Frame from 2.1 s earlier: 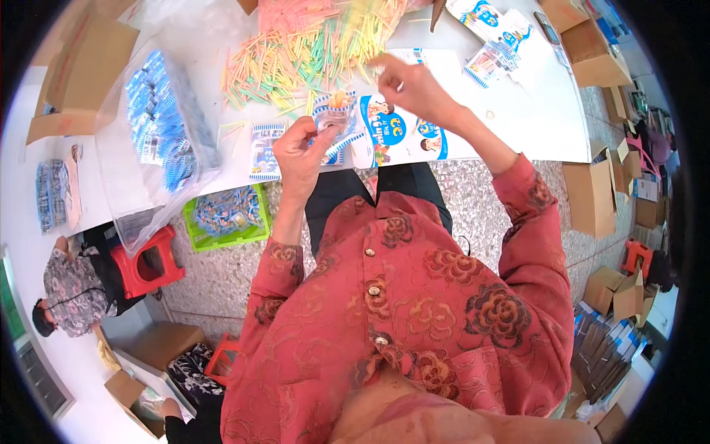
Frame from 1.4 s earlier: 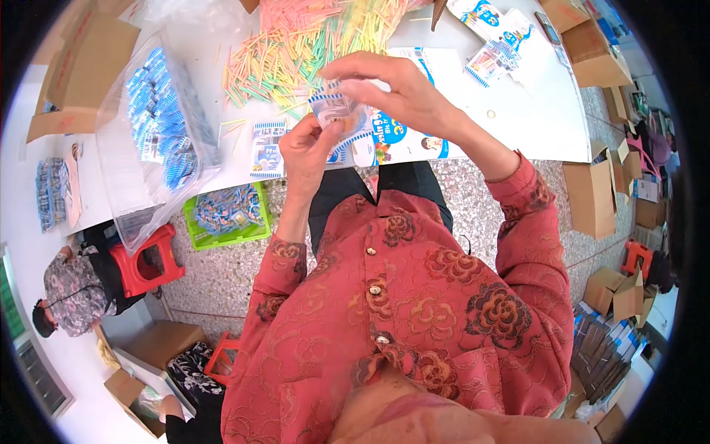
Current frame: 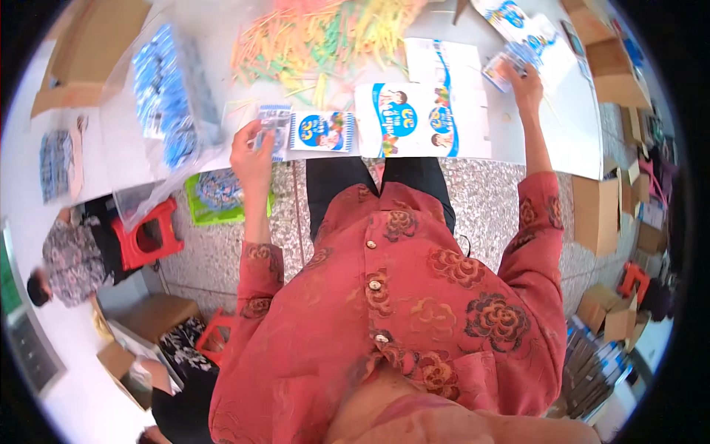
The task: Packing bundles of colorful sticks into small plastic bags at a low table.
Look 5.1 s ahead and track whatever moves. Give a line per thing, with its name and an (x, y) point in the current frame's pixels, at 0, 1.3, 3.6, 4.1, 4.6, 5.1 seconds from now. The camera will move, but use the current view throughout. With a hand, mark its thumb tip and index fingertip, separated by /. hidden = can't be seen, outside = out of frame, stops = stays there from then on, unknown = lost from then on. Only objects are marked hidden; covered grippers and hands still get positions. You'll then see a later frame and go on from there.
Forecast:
small blue-striped plastic bag: (274, 131) (270, 127) (304, 134) (302, 136) (306, 131) (300, 134)
small blue-striped plastic bag: hidden hidden (290, 132) (281, 141) (285, 139) (278, 148)
left hand: (269, 132)/(257, 124) (260, 129)/(252, 132) (307, 137)/(295, 133) (302, 143)/(295, 134) (301, 140)/(292, 132) (307, 146)/(299, 135)
right hand: (500, 67)/(512, 75) (327, 94)/(319, 74) (317, 129)/(319, 114) (318, 123)/(307, 117) (318, 132)/(312, 119) (317, 133)/(300, 113)

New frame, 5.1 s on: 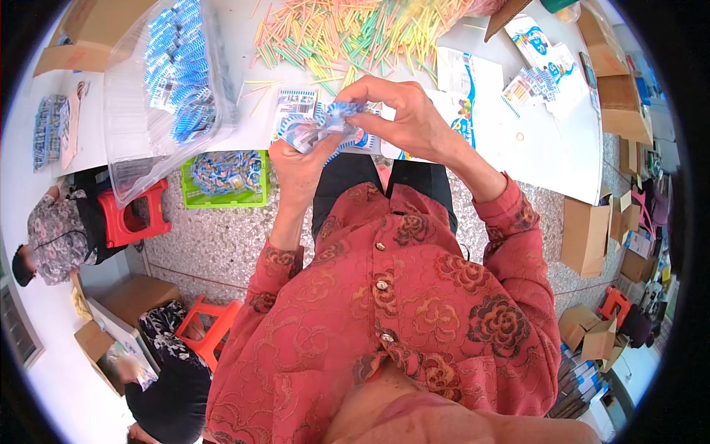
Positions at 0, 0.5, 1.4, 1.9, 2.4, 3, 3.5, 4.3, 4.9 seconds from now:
small blue-striped plastic bag: (338, 122) (347, 118) (352, 120) (344, 125) (345, 135) (335, 124) (310, 134) (306, 140) (303, 135)
small blue-striped plastic bag: (304, 133) (305, 137) (321, 132) (304, 139) (303, 143) (300, 142) (278, 148) (276, 149) (272, 151)
left hand: (334, 136)/(328, 124) (339, 135)/(326, 113) (353, 138)/(348, 120) (338, 134)/(327, 120) (340, 140)/(332, 135) (327, 141)/(320, 136) (308, 145)/(293, 138) stops
right hand: (354, 124)/(340, 101) (369, 114)/(369, 80) (362, 117)/(358, 104) (367, 129)/(358, 97) (360, 130)/(347, 109) (353, 109)/(345, 95) (303, 30)/(317, 29) (306, 36)/(309, 27) (304, 33)/(304, 27)

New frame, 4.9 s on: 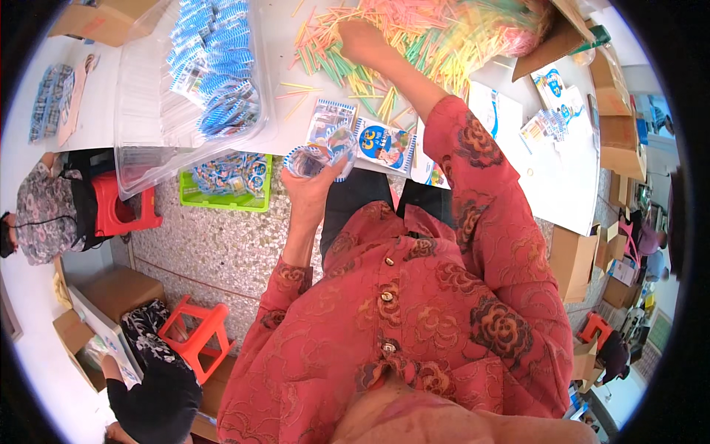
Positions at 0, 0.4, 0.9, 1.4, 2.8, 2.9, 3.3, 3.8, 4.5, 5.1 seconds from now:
small blue-striped plastic bag: (341, 150) (342, 142) (363, 136) (385, 142) (411, 120) (412, 120) (428, 122) (490, 115) (524, 131) (534, 137)
small blue-striped plastic bag: (306, 161) (309, 157) (328, 148) (349, 142) (376, 117) (373, 118) (383, 123) (397, 114) (403, 132) (411, 144)
bundle of colorful sticks: hidden (402, 60) (416, 74) (444, 105) (442, 105) (418, 105) hidden hidden hidden hidden
left hand: (341, 160)/(326, 150) (343, 155)/(327, 146) (361, 149)/(346, 141) (374, 146)/(367, 139) (408, 125)/(400, 121) (406, 125)/(395, 120) (418, 136)/(407, 121) (418, 125)/(417, 127) (416, 136)/(413, 135) (414, 150)/(407, 147)
right hand: (342, 43)/(343, 37) (382, 71)/(383, 62) (400, 83)/(400, 77) (425, 122)/(422, 111) (451, 73)/(425, 72) (468, 67)/(435, 62) (449, 119)/(444, 111) (514, 112)/(511, 107) (543, 126)/(546, 125) (445, 148)/(440, 132)

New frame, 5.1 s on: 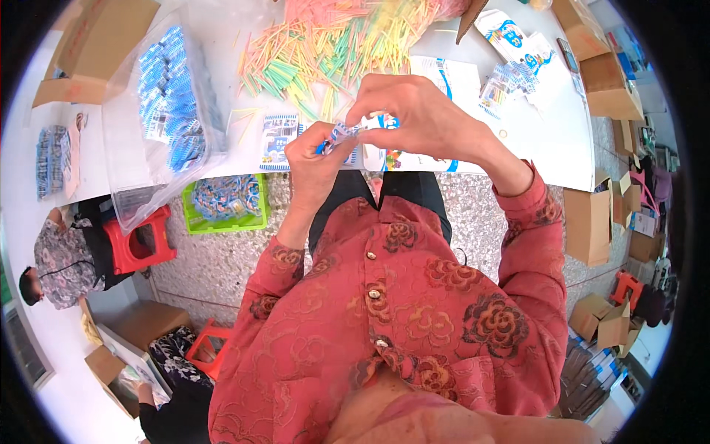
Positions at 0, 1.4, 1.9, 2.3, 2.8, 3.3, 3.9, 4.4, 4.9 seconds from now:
small blue-striped plastic bag: (339, 135) (342, 151) (328, 147) (281, 142) (260, 143) (256, 145) (285, 141) (325, 136) (320, 137)
bundle of colorful sticks: hidden hidden hidden hidden hidden hidden (341, 63) (339, 105) (328, 111)
left hand: (352, 140)/(344, 140) (351, 155)/(343, 150) (337, 159)/(333, 149) (303, 155)/(301, 146) (289, 154)/(288, 151) (288, 154)/(286, 152) (304, 149)/(299, 151) (326, 148)/(325, 138) (332, 139)/(333, 131)
right hand: (366, 131)/(355, 116) (368, 148)/(367, 146) (353, 132)/(349, 126) (294, 72)/(296, 72) (280, 74)/(282, 62) (288, 68)/(288, 61) (331, 69)/(329, 66) (329, 112)/(329, 108) (324, 115)/(313, 94)

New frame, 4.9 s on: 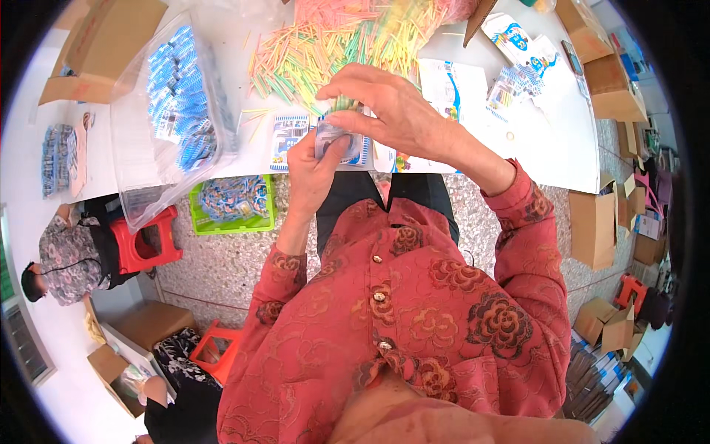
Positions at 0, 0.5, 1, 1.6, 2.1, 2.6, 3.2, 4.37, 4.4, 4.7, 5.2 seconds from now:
small blue-striped plastic bag: (336, 135) (347, 137) (369, 123) (493, 94) (504, 97) stops
small blue-striped plastic bag: (290, 139) (290, 139) (290, 139) (290, 139) (290, 139) (291, 140) (290, 133) (299, 147) (299, 148) (290, 152) (265, 163)
bundle of colorful sticks: (341, 112) (351, 144) (430, 115) (488, 98) hidden hidden hidden hidden hidden hidden hidden
left hand: (345, 140)/(345, 131) (334, 124)/(345, 110) (354, 125)/(364, 109) (324, 136)/(321, 122) (284, 144)/(260, 135) (285, 145)/(270, 142) (276, 140)/(270, 144) (312, 149)/(306, 139) (312, 149)/(306, 139) (308, 157)/(302, 148) (283, 165)/(276, 157)
right hand: (338, 116)/(328, 94) (354, 118)/(331, 88) (384, 131)/(383, 121) (493, 98)/(493, 94) (511, 95)/(526, 91) (472, 95)/(474, 84) (331, 116)/(328, 97) (332, 142)/(321, 123) (330, 144)/(321, 126) (320, 136)/(313, 122) (275, 94)/(287, 80)

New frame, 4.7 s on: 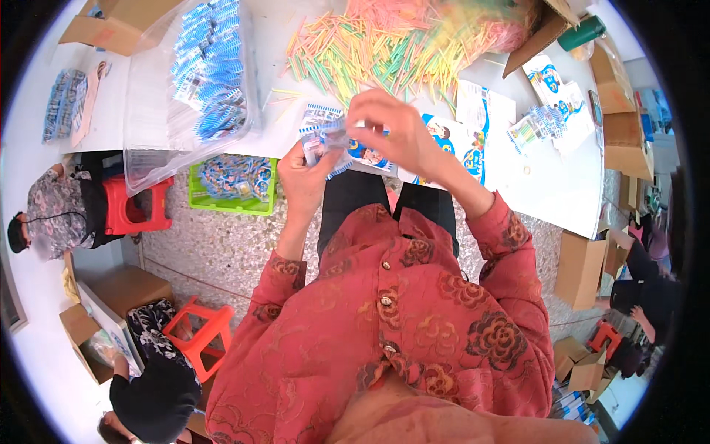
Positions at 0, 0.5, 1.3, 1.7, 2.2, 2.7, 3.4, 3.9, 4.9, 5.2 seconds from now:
small blue-striped plastic bag: (325, 142) (293, 147) (291, 147) (304, 142) (355, 122) (411, 102) (417, 100) (418, 94) (417, 94) (410, 92)
bundle of colorful sticks: hidden hidden (317, 63) (342, 73) (430, 46) (468, 64) (461, 69) (455, 78) (448, 73) (444, 60)
left hand: (336, 151)/(332, 140) (307, 154)/(301, 143) (306, 153)/(299, 142) (317, 148)/(309, 134) (367, 134)/(363, 122) (412, 115)/(408, 108) (418, 114)/(414, 105) (418, 110)/(416, 101) (421, 106)/(418, 97) (416, 103)/(413, 95)
right hand: (356, 132)/(353, 117) (310, 79)/(325, 67) (323, 70)/(326, 61) (331, 80)/(331, 67) (412, 53)/(409, 43) (451, 66)/(452, 56) (443, 78)/(438, 68) (441, 80)/(439, 66) (434, 79)/(432, 68) (429, 68)/(426, 60)

